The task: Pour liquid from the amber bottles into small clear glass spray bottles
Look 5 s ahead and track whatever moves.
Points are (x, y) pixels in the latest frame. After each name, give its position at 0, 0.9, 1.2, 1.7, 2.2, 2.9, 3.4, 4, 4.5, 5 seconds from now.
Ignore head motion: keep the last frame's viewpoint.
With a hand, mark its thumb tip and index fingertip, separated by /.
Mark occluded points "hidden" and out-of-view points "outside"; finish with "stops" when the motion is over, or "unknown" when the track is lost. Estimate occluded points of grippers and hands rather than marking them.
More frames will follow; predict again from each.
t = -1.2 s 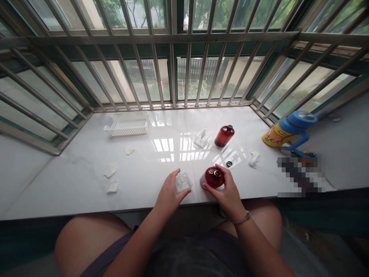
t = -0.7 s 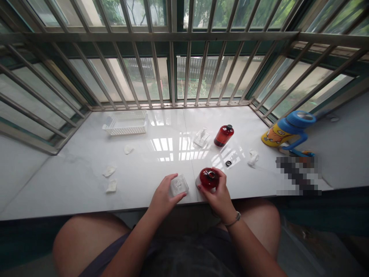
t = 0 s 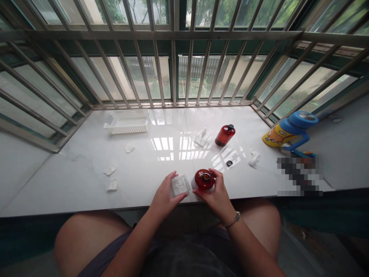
right hand: (196, 190)/(210, 169) (198, 197)/(207, 171) (197, 196)/(204, 173) (194, 193)/(203, 174) (194, 190)/(199, 171) (201, 188)/(192, 170) (200, 187)/(190, 170) (201, 185)/(189, 170) (200, 184)/(189, 170) (200, 182)/(189, 170)

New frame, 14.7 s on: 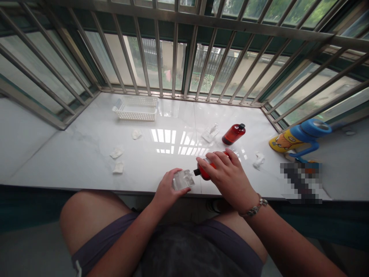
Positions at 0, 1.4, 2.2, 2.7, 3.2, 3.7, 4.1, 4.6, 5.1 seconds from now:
left hand: (188, 189)/(181, 171) (188, 189)/(180, 172) (188, 189)/(180, 172) (188, 189)/(180, 172) (187, 189)/(181, 172) (181, 182)/(175, 165) (185, 185)/(176, 163) (206, 196)/(211, 182) (209, 192)/(220, 175)
right hand: (211, 168)/(199, 159) (211, 167)/(198, 159) (210, 166)/(197, 159) (209, 166)/(196, 159) (205, 171)/(195, 161) (201, 176)/(211, 158) (206, 183)/(216, 163) (233, 162)/(236, 156) (229, 168)/(231, 162)

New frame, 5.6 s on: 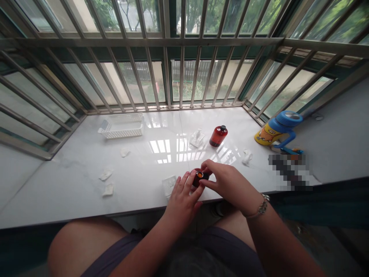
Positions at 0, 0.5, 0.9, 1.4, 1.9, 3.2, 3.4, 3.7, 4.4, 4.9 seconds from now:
amber bottle: (198, 179) (198, 179) (198, 180) (198, 179) (198, 179) (198, 178) (203, 170) (221, 150) stops
small black bottle cap: (205, 175) (199, 175) (199, 175) (199, 175) (200, 174) (200, 175) (211, 163) (228, 143) stops
left hand: (196, 200)/(205, 182) (195, 200)/(203, 181) (196, 199)/(205, 182) (195, 199)/(204, 182) (195, 197)/(204, 182) (196, 204)/(204, 184) (191, 206)/(197, 192) (171, 204)/(176, 198) (171, 206)/(173, 191) (172, 207)/(176, 192)
right hand: (203, 180)/(203, 174) (197, 183)/(197, 166) (198, 187)/(208, 166) (203, 181)/(211, 168) (202, 182)/(208, 167) (202, 178)/(203, 170) (210, 166)/(214, 158) (225, 146)/(231, 139) (255, 162)/(245, 157) (249, 160)/(248, 155)

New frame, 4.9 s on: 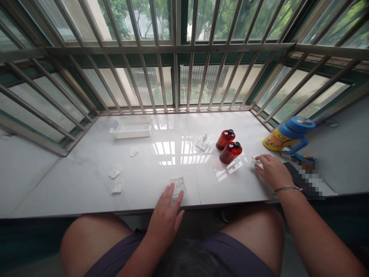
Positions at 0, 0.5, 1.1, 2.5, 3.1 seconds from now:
white spray pump top: (255, 158) (213, 181) (177, 184) (172, 186) (174, 185)
right hand: (257, 165)/(256, 160) (211, 186)/(213, 177) (181, 188)/(180, 180) (188, 198)/(190, 178) (186, 195)/(189, 179)

